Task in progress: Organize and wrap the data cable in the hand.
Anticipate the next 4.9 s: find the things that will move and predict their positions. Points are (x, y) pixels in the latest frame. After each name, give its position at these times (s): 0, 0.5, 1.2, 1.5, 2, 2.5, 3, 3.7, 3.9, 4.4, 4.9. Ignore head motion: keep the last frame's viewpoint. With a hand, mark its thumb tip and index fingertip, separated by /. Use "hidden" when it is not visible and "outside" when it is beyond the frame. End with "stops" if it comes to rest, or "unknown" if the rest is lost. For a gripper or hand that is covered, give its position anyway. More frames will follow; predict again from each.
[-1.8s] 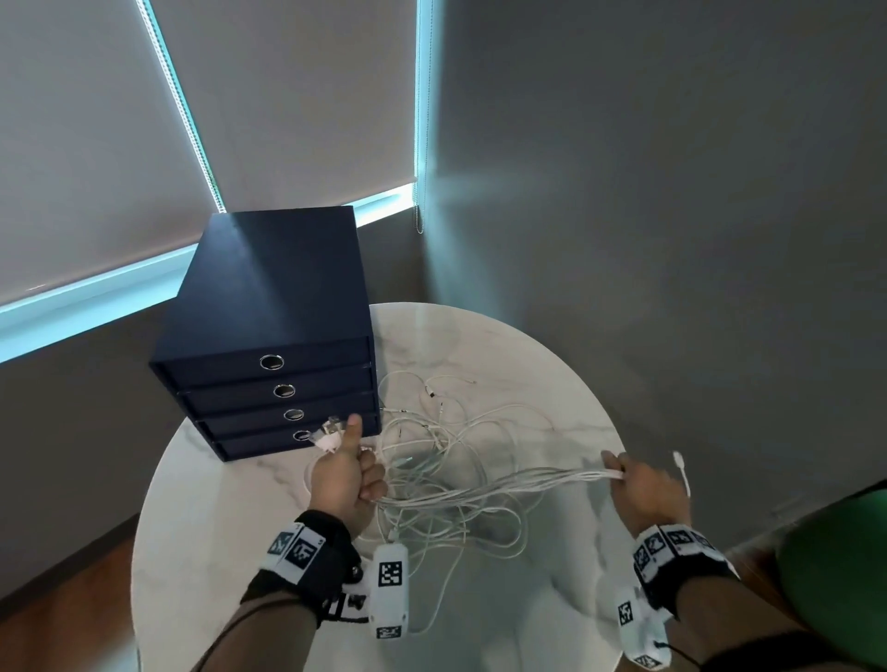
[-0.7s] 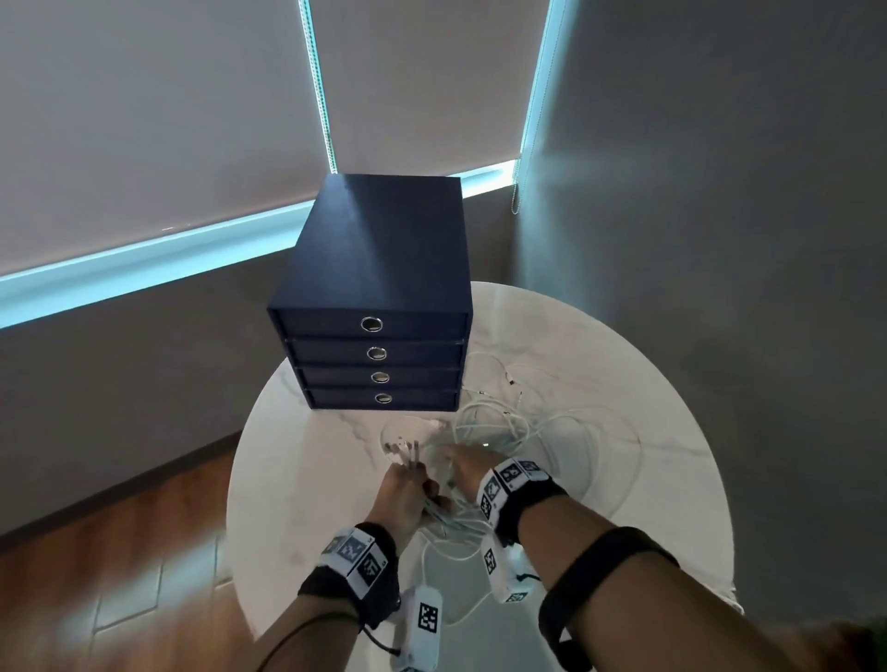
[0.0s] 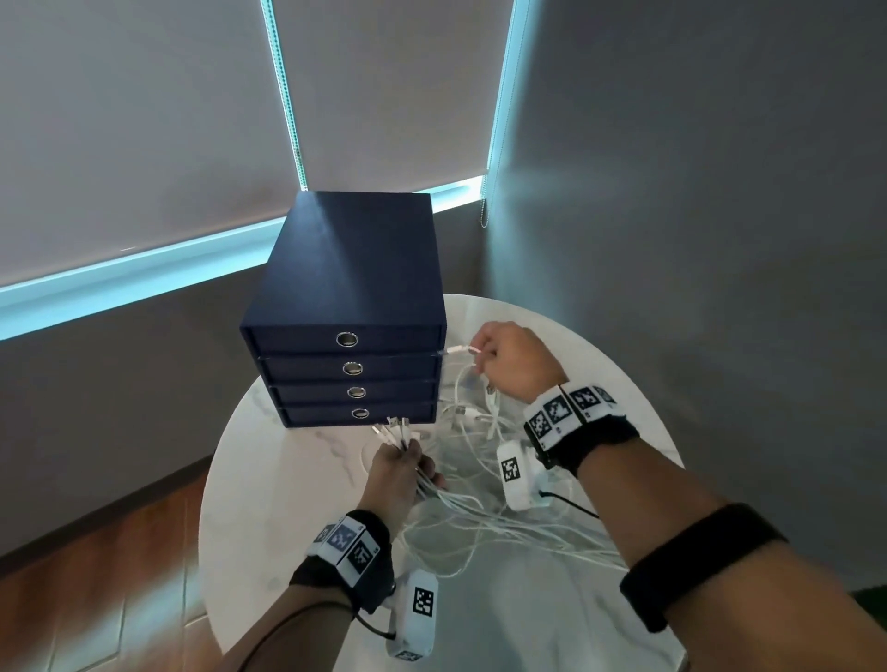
bundle of white data cables: (464, 510) (477, 489) (461, 479) (477, 503) (503, 512) (490, 533) (484, 535) (488, 528) (493, 529) (479, 545) (521, 513)
white data cable: (471, 363) (457, 400) (476, 465) (525, 422) (557, 402) (541, 348) (518, 347) (515, 435) (505, 417) (565, 376) hidden
left hand: (415, 445)/(415, 455) (445, 426)/(451, 434) (399, 409)/(416, 422) (381, 383)/(389, 403) (479, 384)/(482, 394) (463, 413)/(463, 422) (478, 423)/(471, 431) (479, 427)/(479, 429) (490, 430)/(488, 429) (459, 436)/(459, 444) (462, 360)/(480, 379)
right hand: (487, 359)/(472, 355) (462, 393)/(465, 400) (499, 465)/(487, 465) (598, 432)/(594, 436) (508, 384)/(491, 377) (596, 373)/(575, 353) (549, 337)/(537, 352) (570, 366)/(588, 315) (500, 421)/(495, 421) (576, 361)/(568, 381) (614, 387)/(615, 377)

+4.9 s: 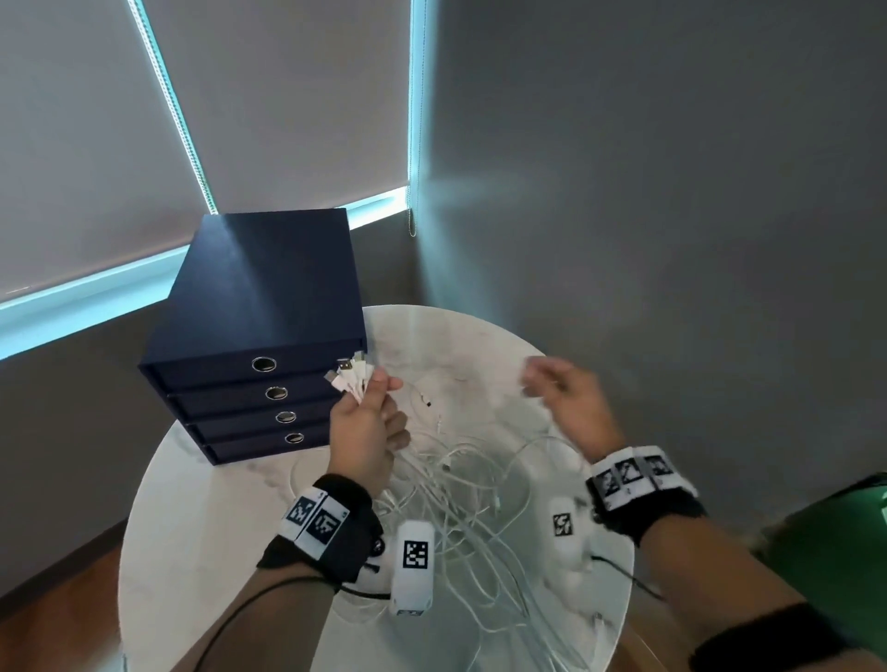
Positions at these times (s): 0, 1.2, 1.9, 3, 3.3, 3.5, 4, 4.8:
bundle of white data cables: (450, 513) (476, 485) (453, 535) (448, 552) (437, 560) (422, 561) (439, 544) (438, 543)
white data cable: hidden hidden hidden hidden hidden (454, 457) (428, 418) (442, 441)
left hand: (379, 372)/(398, 388) (333, 402)/(339, 425) (370, 409)/(369, 439) (395, 472)/(388, 490) (397, 469)/(385, 492) (377, 460)/(369, 502) (376, 443)/(383, 471) (384, 444)/(389, 470)
right hand: (528, 377)/(529, 368) (666, 417)/(669, 433) (610, 485)/(632, 478) (541, 525)/(552, 513) (485, 437)/(482, 446) (467, 455)/(472, 460) (440, 402)/(438, 394) (451, 419)/(452, 436)

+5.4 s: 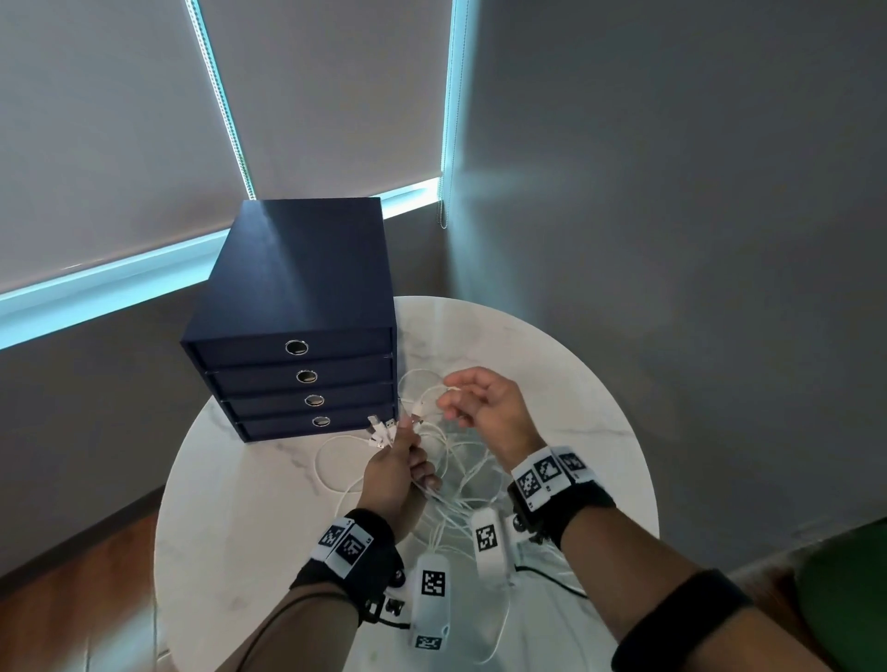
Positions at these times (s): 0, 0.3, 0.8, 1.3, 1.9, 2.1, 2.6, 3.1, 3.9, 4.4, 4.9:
bundle of white data cables: (446, 513) (451, 512) (451, 504) (446, 528) (448, 531) (431, 525) (438, 509) (450, 529) (437, 531) (438, 535) (419, 531)
white data cable: (435, 392) (424, 443) (451, 467) (481, 448) (456, 448) (475, 421) (477, 386) (479, 350) (464, 379) (449, 425) (620, 369)
left hand: (409, 418)/(418, 444) (410, 431)/(422, 439) (379, 418)/(383, 439) (415, 421)/(401, 438) (445, 444)/(435, 437) (459, 467)/(458, 464) (445, 410)/(428, 406) (433, 420)/(423, 425) (436, 432)/(429, 435) (443, 441)/(437, 439) (352, 424)/(364, 428)
right hand: (454, 398)/(446, 386) (427, 451)/(418, 445) (485, 482)/(484, 484) (494, 418)/(485, 419) (466, 423)/(457, 442) (478, 399)/(471, 409) (449, 431)/(441, 442) (513, 340)/(498, 349) (484, 364)/(477, 382) (446, 424)/(447, 430) (640, 307)/(636, 307)

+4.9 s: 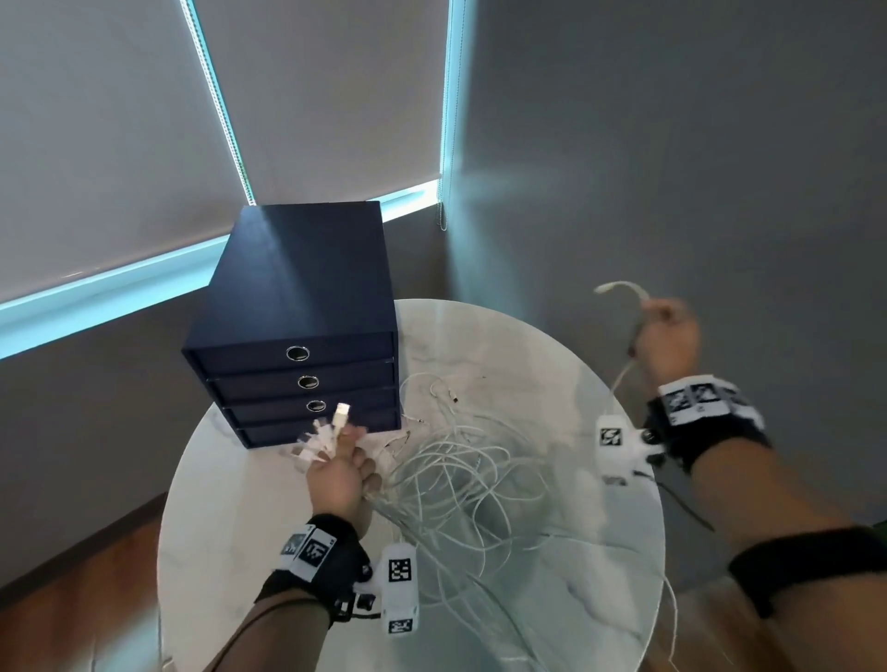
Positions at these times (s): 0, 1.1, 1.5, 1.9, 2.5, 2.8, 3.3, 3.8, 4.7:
bundle of white data cables: (423, 538) (424, 433) (450, 432) (489, 444) (495, 488) (498, 473) (474, 493) (491, 504) (429, 518)
left hand: (354, 430)/(366, 434) (329, 358)/(354, 370) (267, 364)/(294, 376) (351, 388)/(367, 411) (364, 404)/(378, 427) (369, 410)/(381, 432) (328, 398)/(346, 419) (343, 395)/(360, 416) (352, 434)/(351, 465)
right hand: (643, 309)/(639, 309) (458, 472)/(484, 484) (587, 450)/(611, 467) (647, 368)/(665, 393) (669, 464)/(681, 491) (671, 401)/(676, 434) (638, 521)/(648, 518) (704, 536)/(706, 546) (457, 534)/(475, 538)

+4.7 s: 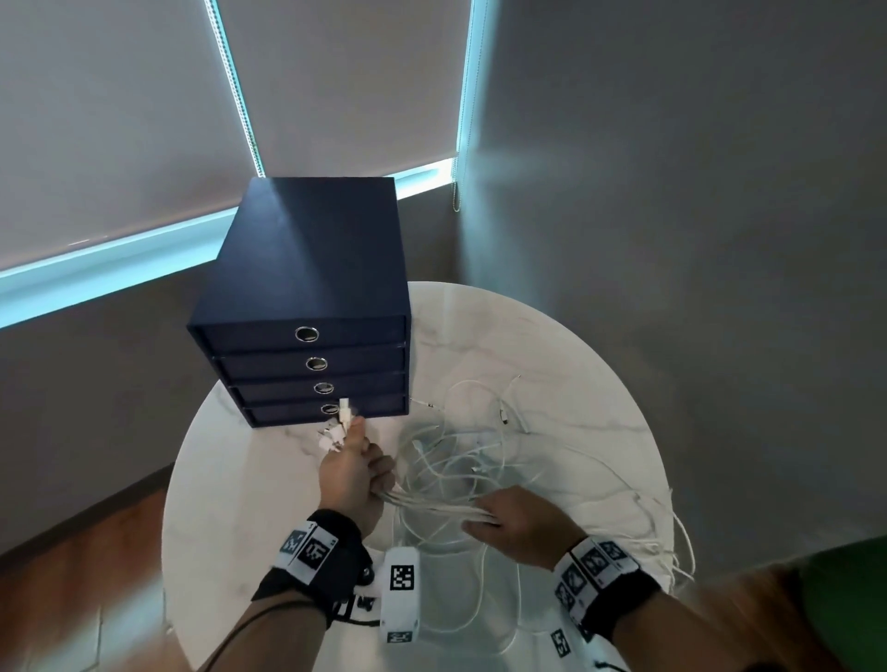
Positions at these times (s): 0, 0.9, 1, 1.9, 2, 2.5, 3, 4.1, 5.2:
bundle of white data cables: (437, 507) (461, 535) (463, 525) (420, 475) (427, 484) (439, 512) (435, 513) (438, 532) (419, 548)
white data cable: hidden (526, 439) (532, 411) (434, 451) (448, 450) (422, 424) (452, 450) (436, 380) (577, 245)
left hand: (361, 419)/(359, 450) (388, 425)/(402, 452) (386, 422)/(405, 445) (362, 402)/(381, 408) (359, 400)/(378, 405) (417, 416)/(430, 426) (446, 433)/(437, 439) (442, 441)/(444, 443) (386, 452)/(378, 455)
right hand: (464, 524)/(483, 528) (535, 416)/(527, 427) (534, 373)/(517, 386) (458, 460)/(458, 477) (485, 448)/(483, 457) (424, 423)/(417, 419) (448, 386)/(438, 407) (458, 388)/(446, 390) (650, 215)/(642, 219)

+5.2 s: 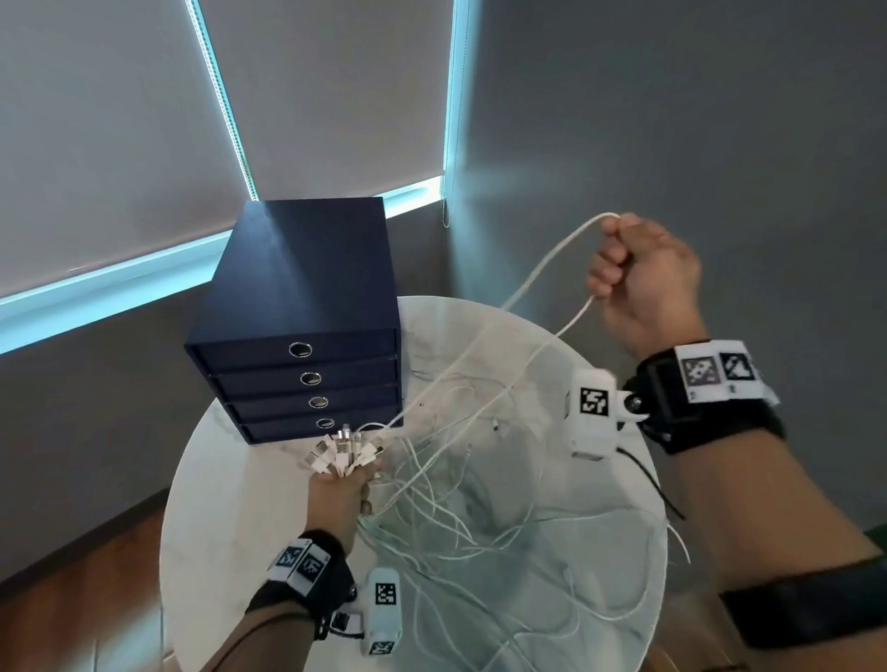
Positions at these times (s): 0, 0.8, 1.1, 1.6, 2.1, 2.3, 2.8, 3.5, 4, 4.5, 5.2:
bundle of white data cables: (416, 557) (432, 536) (429, 539) (475, 450) (443, 433) (462, 437) (481, 499) (434, 569) (382, 578) (434, 545) (427, 518)
white data cable: (554, 256) (438, 402) (598, 314) hidden hidden hidden hidden hidden hidden hidden hidden
white data cable: hidden hidden hidden hidden hidden hidden hidden (417, 479) (400, 499) (456, 378) (401, 445)
left hand: (381, 464)/(373, 467) (415, 423)/(414, 424) (383, 410)/(397, 418) (410, 323)/(435, 341) (321, 339)/(347, 354) (294, 341)/(320, 356) (360, 394)/(364, 420) (361, 447)/(358, 474) (354, 467)/(353, 497) (373, 425)/(376, 455) (393, 421)/(402, 438)
right hand: (620, 227)/(612, 231) (456, 387)/(452, 407) (609, 325)/(592, 321) (492, 374)/(491, 352) (536, 468)/(566, 485) (608, 472)/(625, 489) (659, 480)/(671, 493) (458, 465)/(449, 473) (394, 537)/(411, 529) (451, 300)/(438, 308) (399, 447)/(394, 442)

